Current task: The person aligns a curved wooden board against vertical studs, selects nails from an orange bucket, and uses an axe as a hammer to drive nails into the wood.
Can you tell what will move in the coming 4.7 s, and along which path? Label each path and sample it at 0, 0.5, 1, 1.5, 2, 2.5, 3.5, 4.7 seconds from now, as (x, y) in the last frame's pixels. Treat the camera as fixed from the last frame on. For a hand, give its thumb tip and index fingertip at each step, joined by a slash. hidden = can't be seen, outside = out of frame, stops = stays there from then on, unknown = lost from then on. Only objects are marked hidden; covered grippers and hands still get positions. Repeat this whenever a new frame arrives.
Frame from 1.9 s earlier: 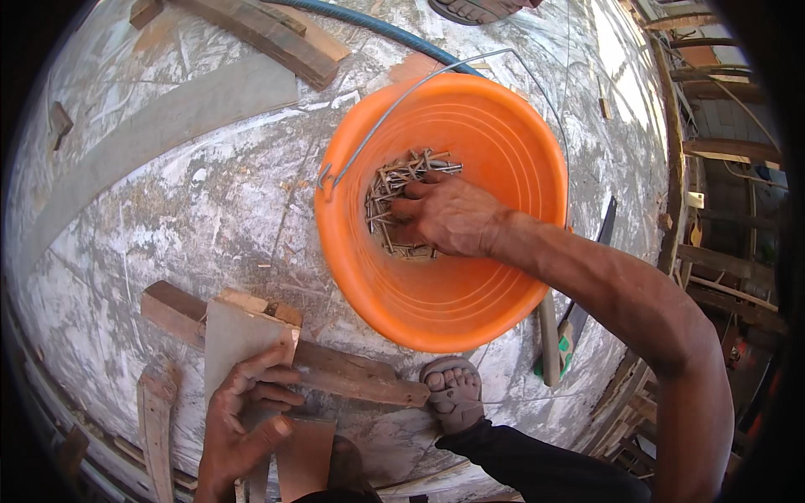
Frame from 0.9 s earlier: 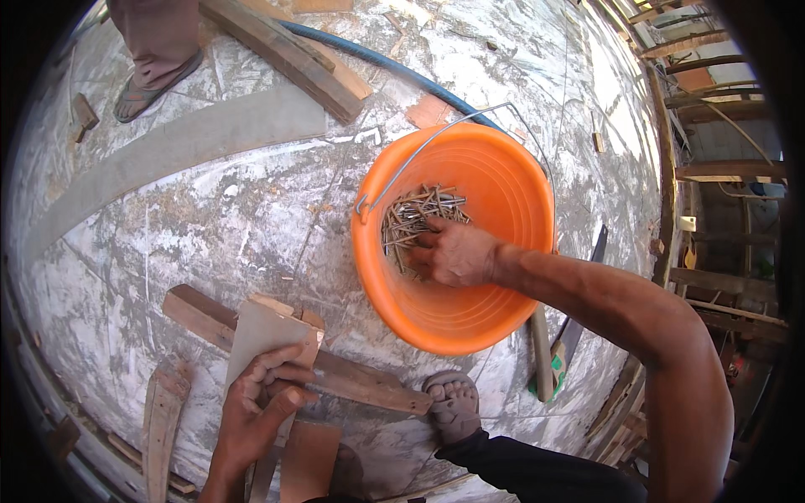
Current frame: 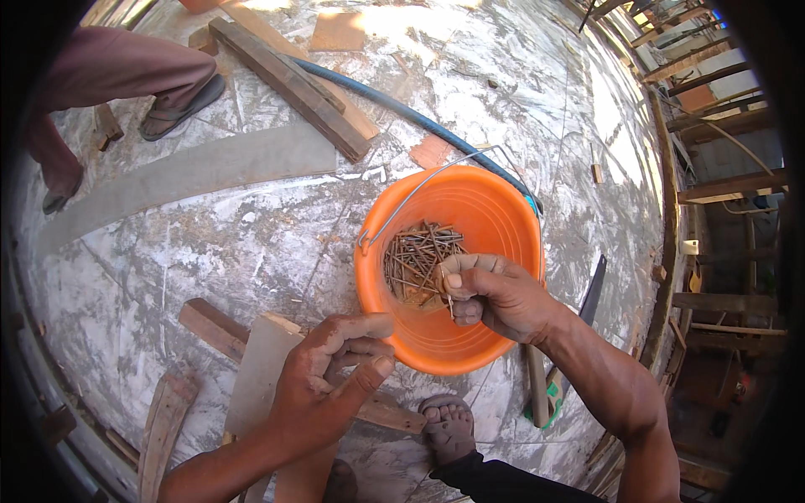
axe with wooden handle: (537, 377) (537, 377) (537, 377) (537, 377) (556, 336) (491, 360) hidden hidden
grey rectangular plywood piece: (264, 371) (264, 371) (264, 371) (264, 371) (264, 371) (264, 371) (272, 387) (275, 373)
metal nail: (449, 302) (448, 305) (417, 316) hidden hidden hidden hidden hidden
left hand: (389, 367)/(383, 321) (440, 311)/(430, 281) (401, 314)/(410, 303) (340, 343)/(354, 356) (340, 440)/(354, 435) (331, 468)/(334, 462) (323, 399)/(305, 378) (302, 408)/(290, 400)
right hand: (447, 277)/(435, 281) (450, 279)/(436, 285) (452, 276)/(437, 286) (457, 417)/(473, 380) (546, 359)/(552, 340) (503, 397)/(504, 359) (322, 425)/(304, 411) (311, 303)/(305, 273)

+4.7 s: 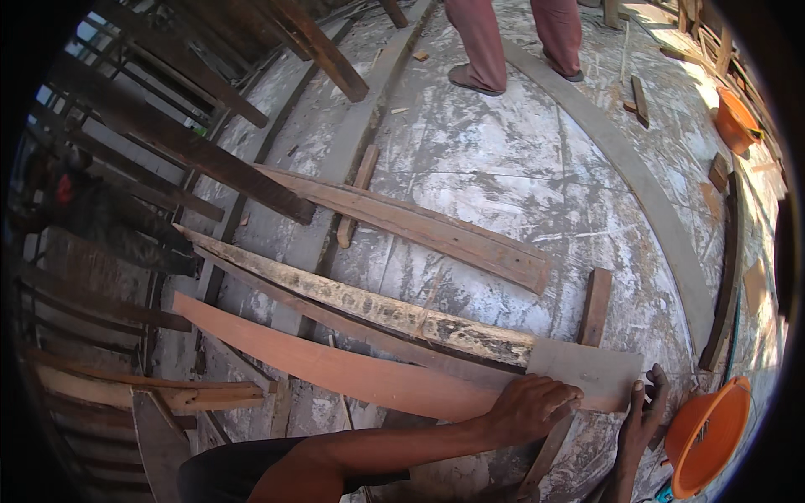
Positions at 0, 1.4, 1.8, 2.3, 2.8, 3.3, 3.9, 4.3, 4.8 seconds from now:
grey rectangular plywood piece: (586, 375) (550, 373) (585, 362) (576, 369) (577, 364) (581, 369) (598, 391) (592, 385) (595, 383)
left hand: (569, 407)/(573, 395) (523, 297)/(521, 309) (531, 330)/(510, 332) (517, 364)/(481, 358) (534, 356)/(496, 371) (508, 344)/(485, 332) (621, 361)/(623, 359) (611, 359)/(617, 351) (610, 355)/(619, 346)
right hand: (638, 386)/(648, 371) (623, 365)/(611, 361) (631, 372)/(614, 374) (644, 377)/(622, 386) (635, 372)/(618, 381) (619, 377)/(613, 376) (628, 359)/(606, 367) (625, 353)/(601, 359) (624, 425)/(639, 417)

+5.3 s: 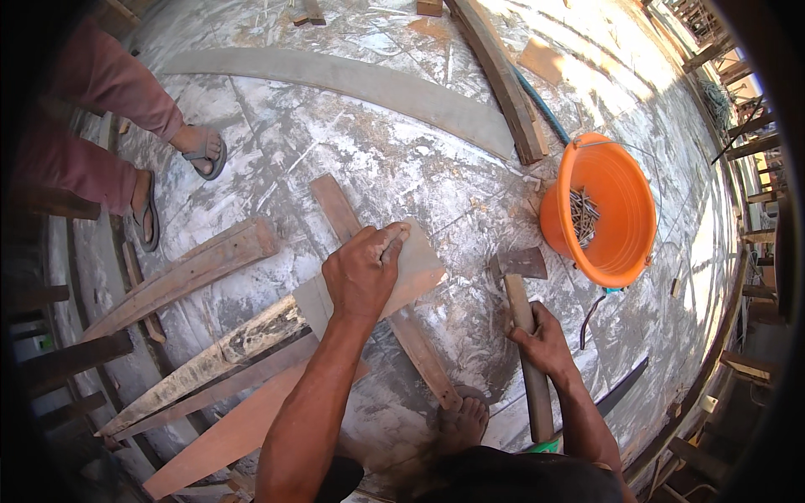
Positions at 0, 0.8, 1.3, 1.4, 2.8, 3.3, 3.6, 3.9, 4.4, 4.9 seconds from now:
axe with wooden handle: (522, 312) (469, 236) (456, 233) (481, 227) (474, 228) stops
grey rectangular plywood piece: (402, 274) (413, 272) (410, 271) (412, 269) (382, 295) (382, 294) (377, 297) stops
left hand: (398, 237)/(399, 226) (405, 242)/(400, 233) (404, 240)/(400, 231) (406, 240)/(403, 230) (376, 291)/(343, 296) (363, 291)/(353, 322) (360, 292)/(361, 323) (358, 305)/(367, 327) (362, 284)/(372, 317) (363, 291)/(373, 320)
right hand: (509, 334)/(521, 316) (474, 288)/(468, 237) (466, 279)/(465, 229) (471, 264)/(478, 230) (423, 236)/(422, 225) (433, 240)/(426, 233) (429, 240)/(423, 233) (432, 241)/(423, 233) (431, 238)/(422, 232) (431, 235)/(427, 230)

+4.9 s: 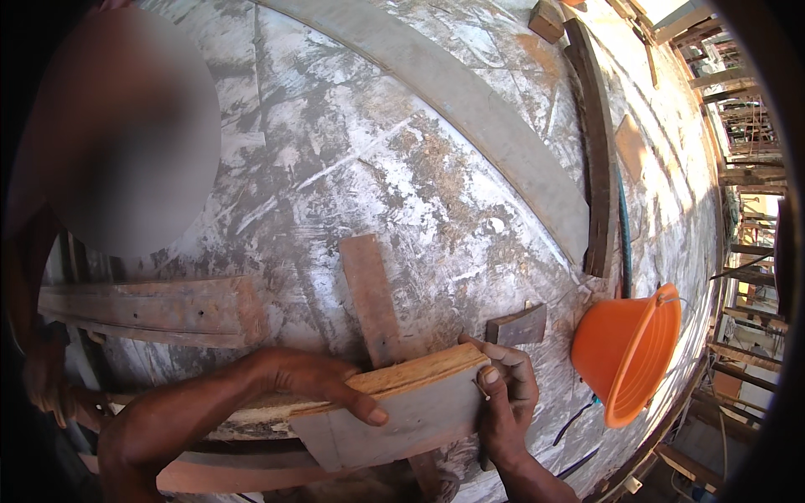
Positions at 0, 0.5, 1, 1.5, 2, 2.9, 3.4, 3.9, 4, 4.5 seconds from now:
axe with wooden handle: (513, 331) (513, 331) (513, 331) (513, 331) (513, 331) (523, 348) (576, 373) (503, 357) (548, 354) (563, 375)
grey rectangular plywood piece: (395, 424) (393, 422) (390, 419) (393, 417) (397, 416) (395, 410) (396, 409) (394, 415) (394, 408) (401, 408)
left hand: (385, 419)/(371, 415) (381, 411)/(363, 411) (387, 405)/(364, 407) (395, 407)/(348, 388) (412, 385)/(341, 372) (420, 383)/(351, 368) (424, 382)/(356, 367) (423, 386)/(352, 361) (422, 385)/(352, 364) (425, 381)/(359, 361)
right hand: (489, 370)/(477, 348) (486, 374)/(482, 362) (482, 366)/(476, 346) (478, 360)/(471, 342) (467, 344)/(462, 324) (512, 444)/(538, 404) (526, 457)/(558, 420) (519, 443)/(547, 407) (529, 451)/(563, 412) (524, 444)/(554, 408)

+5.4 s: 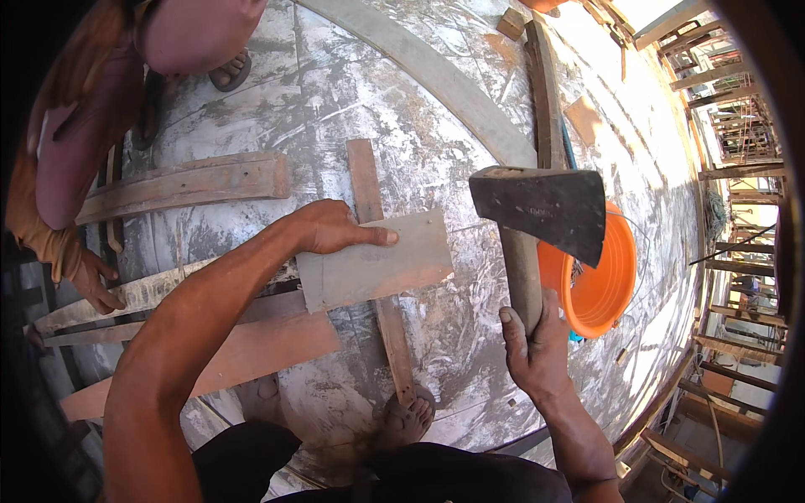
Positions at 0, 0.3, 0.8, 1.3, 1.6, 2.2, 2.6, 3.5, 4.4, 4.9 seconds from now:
axe with wooden handle: (525, 241) (503, 249) (505, 236) (493, 299) (477, 301) (458, 297) (458, 297) (475, 301) (366, 268) (363, 265)
metal nail: hidden hidden hidden hidden hidden (334, 325) (335, 325) (299, 255) (304, 253) (306, 243)
left hand: (397, 242)/(343, 249) (399, 243)/(346, 251) (398, 245)/(345, 252) (312, 205)/(319, 200) (270, 258)/(285, 238) (322, 309)/(330, 286) (338, 347)/(336, 326) (304, 259)/(303, 250) (314, 259)/(312, 245) (312, 251)/(312, 241)
right hand: (496, 306)/(513, 285) (491, 315)/(510, 293) (496, 306)/(514, 293) (470, 340)/(477, 342) (469, 336)/(488, 328) (350, 337)/(356, 322) (353, 336)/(356, 325) (468, 346)/(486, 323) (395, 354)/(403, 289) (388, 342)/(392, 280)

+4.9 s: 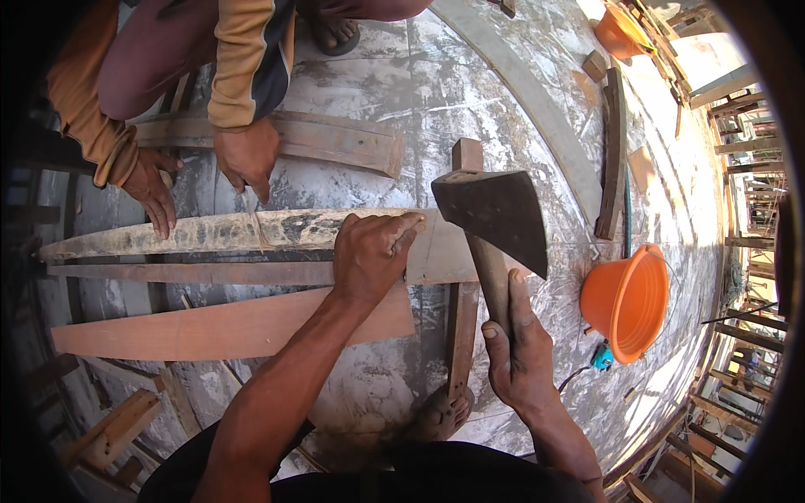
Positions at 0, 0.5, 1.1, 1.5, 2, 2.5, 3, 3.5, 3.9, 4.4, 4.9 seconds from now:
axe with wooden handle: (492, 251) (487, 236) (547, 259) (553, 269) (487, 209) (445, 180) (438, 170) (510, 207) (495, 272) (540, 267) (468, 255)
grey rectangular plywood piece: (443, 254) (443, 254) (461, 281) (457, 259) stops
left hand: (413, 232)/(413, 222) (415, 236)/(418, 221) (408, 256)/(357, 250) (401, 275)/(379, 239) (367, 322)/(369, 230) (355, 318)/(365, 229) (357, 311)/(363, 229) (358, 311)/(369, 228) (360, 290)/(371, 215) (360, 287)/(370, 220) (362, 290)/(376, 217)
right hand: (485, 329)/(512, 271) (486, 313)/(509, 257) (500, 315)/(527, 295) (495, 329)/(524, 303) (525, 259)/(518, 236) (502, 216)/(482, 195) (505, 211)/(480, 182) (528, 289)/(530, 232) (487, 340)/(501, 310) (495, 336)/(530, 293) (465, 319)/(487, 285)

